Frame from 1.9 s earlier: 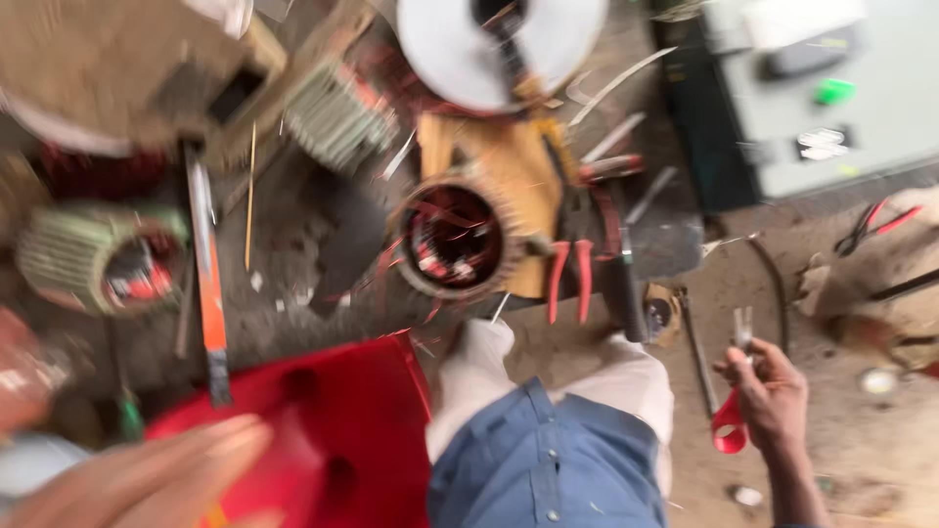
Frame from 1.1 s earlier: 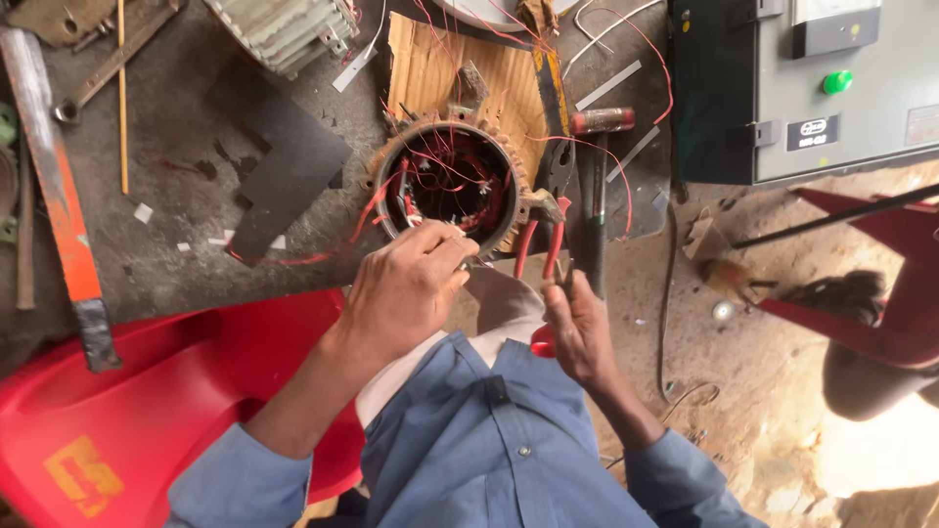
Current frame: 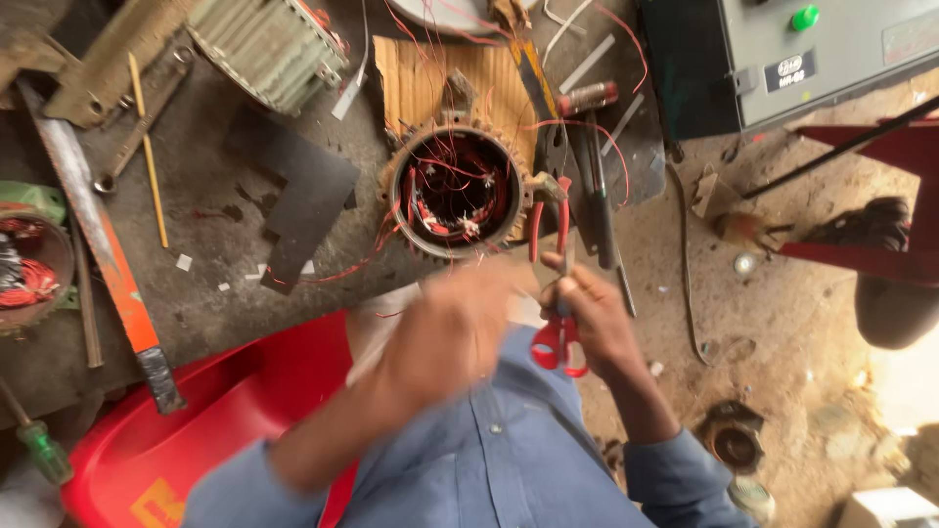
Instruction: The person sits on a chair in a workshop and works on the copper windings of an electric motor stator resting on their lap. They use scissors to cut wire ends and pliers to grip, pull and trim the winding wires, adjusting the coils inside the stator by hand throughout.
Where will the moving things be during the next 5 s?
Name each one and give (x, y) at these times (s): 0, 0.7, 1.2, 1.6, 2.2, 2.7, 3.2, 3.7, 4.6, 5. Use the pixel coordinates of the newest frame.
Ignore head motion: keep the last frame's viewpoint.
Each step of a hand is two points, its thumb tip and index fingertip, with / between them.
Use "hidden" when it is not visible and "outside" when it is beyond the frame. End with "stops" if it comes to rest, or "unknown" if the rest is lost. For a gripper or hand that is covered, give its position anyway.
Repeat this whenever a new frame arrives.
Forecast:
red-handled scissors: (559, 323) (548, 302) (571, 287) (576, 281) (625, 152) (605, 142) (648, 290) (588, 281) (627, 185) (598, 150)
left hand: (506, 311)/(516, 302) (482, 256)/(497, 248) (485, 251)/(498, 243) (486, 246)/(505, 240) (505, 246)/(516, 242) (513, 245)/(520, 229) (507, 244)/(518, 246) (498, 247)/(508, 240) (493, 244)/(505, 233) (494, 240)/(510, 229)
right hand: (564, 277)/(547, 255) (492, 266)/(514, 285) (495, 270)/(526, 278) (499, 272)/(539, 278) (537, 260)/(576, 233) (537, 241)/(556, 226) (545, 292)/(588, 287) (546, 259)/(567, 283) (502, 251)/(558, 225) (522, 214)/(536, 207)

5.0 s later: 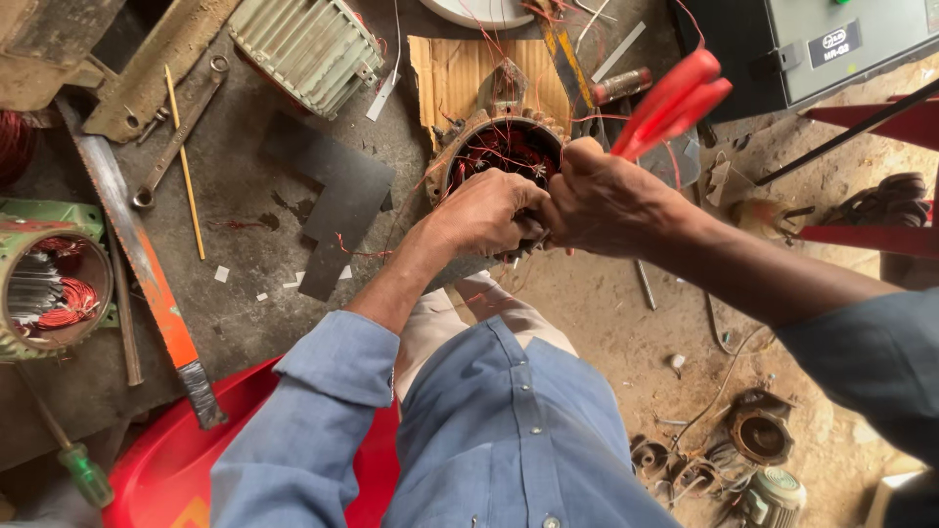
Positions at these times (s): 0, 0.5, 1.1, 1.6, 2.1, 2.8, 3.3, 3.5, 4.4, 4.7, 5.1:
red-handled scissors: (640, 135) (576, 326) (517, 345) (599, 275) (622, 269) (560, 277) (547, 251) (547, 246) (549, 143) (550, 137) (597, 220)
left hand: (533, 233)/(548, 222) (535, 239)/(543, 230) (515, 244)/(520, 239) (507, 243)/(517, 237) (512, 238)/(519, 231) (517, 210)/(516, 203) (501, 233)/(518, 223) (473, 225)/(486, 216) (453, 214)/(455, 196) (455, 214)/(459, 201) (460, 220)/(460, 214)
right hand: (562, 205)/(578, 197) (555, 258)/(562, 286) (544, 266)/(524, 306) (524, 274)/(556, 273) (547, 266)/(577, 259) (528, 244)/(536, 234) (509, 237)/(509, 225) (488, 241)/(505, 232) (485, 226)/(512, 201) (493, 231)/(508, 188) (501, 280)/(537, 258)

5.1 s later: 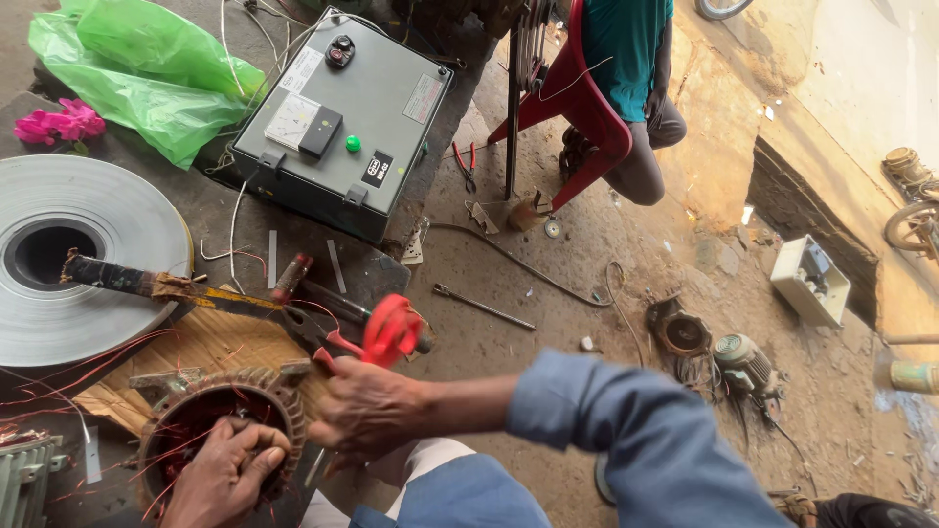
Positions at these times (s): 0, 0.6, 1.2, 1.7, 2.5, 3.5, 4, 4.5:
red-handled scissors: (374, 359) (369, 434) (358, 369) (356, 467) (378, 397) (382, 410) (388, 414) (361, 387)
left hand: (282, 451)/(282, 444) (268, 465)/(270, 447) (269, 459)/(268, 446) (268, 452)/(268, 443) (299, 425)/(294, 412) (327, 412)/(325, 398) stops
right hand: (340, 476)/(355, 429) (270, 483)/(323, 455) (298, 472)/(322, 424) (292, 521)/(260, 520) (340, 423)/(319, 397) (351, 407)/(330, 377) (354, 426)/(348, 408) (330, 400)/(319, 382)

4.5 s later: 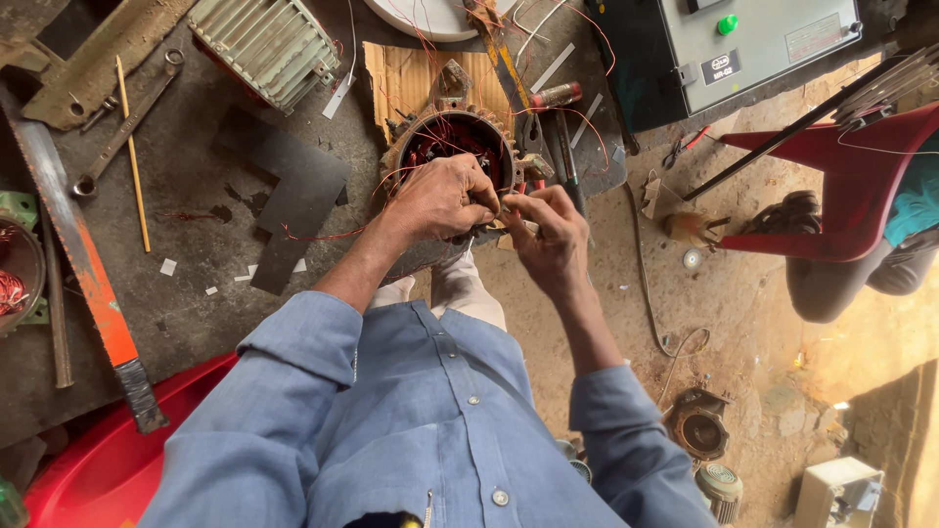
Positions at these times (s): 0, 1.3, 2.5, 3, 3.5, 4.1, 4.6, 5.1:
red-handled scissors: (534, 227) (594, 133) (603, 131) (596, 151) (527, 278) (597, 219) (596, 183) (529, 272)
right hand: (502, 216)/(511, 194) (508, 229)/(526, 183) (511, 241)/(544, 197) (508, 227)/(540, 202) (497, 231)/(497, 245) (496, 240)/(539, 230) (499, 236)/(534, 220) (504, 235)/(507, 238)

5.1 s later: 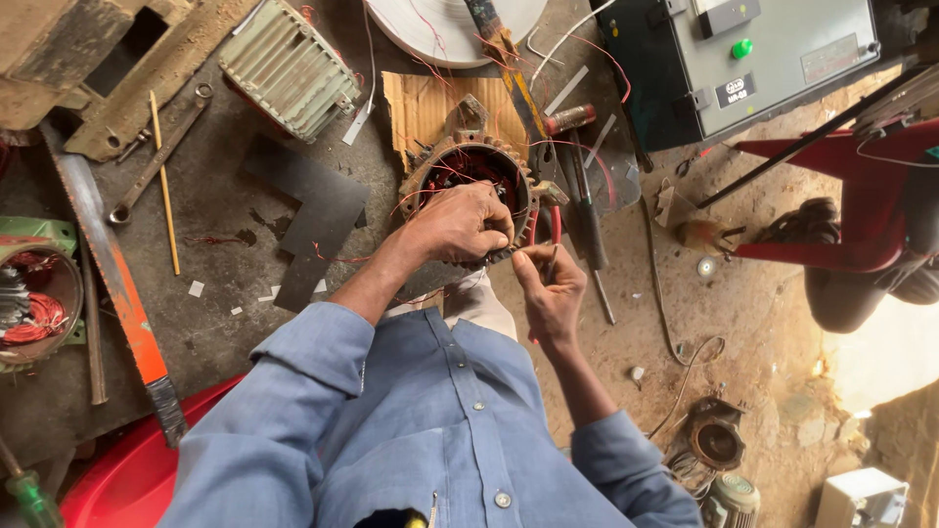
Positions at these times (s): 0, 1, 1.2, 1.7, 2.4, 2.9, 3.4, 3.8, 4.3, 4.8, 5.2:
red-handled scissors: (543, 290) (556, 284) (552, 265) (554, 270) (568, 281) (539, 304) (535, 334) (520, 322) (525, 322) (538, 339) (527, 342)
right hand: (519, 254)/(521, 257) (532, 242)/(531, 247) (527, 223)/(529, 230) (520, 251)/(529, 250) (510, 251)/(519, 243) (518, 244)/(517, 257) (561, 289)/(529, 289) (521, 281)/(516, 250) (529, 286)/(538, 250) (543, 291)/(554, 252) (534, 295)/(543, 258)

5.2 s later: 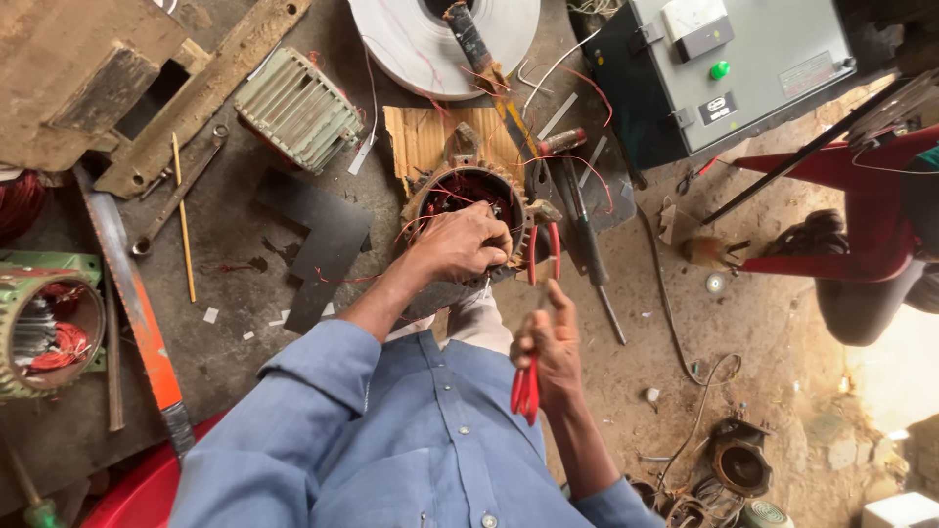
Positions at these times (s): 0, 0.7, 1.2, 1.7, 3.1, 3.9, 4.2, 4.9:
red-handled scissors: (531, 359) (575, 274) (616, 229) (597, 199) (587, 281) (607, 298) (521, 329) (502, 325)
right hand: (536, 312)/(544, 275) (514, 283)/(534, 256) (521, 290)/(554, 259) (520, 256)/(548, 239) (510, 285)/(544, 283) (538, 304)/(537, 266) (508, 301)/(515, 266) (490, 303)/(498, 267)

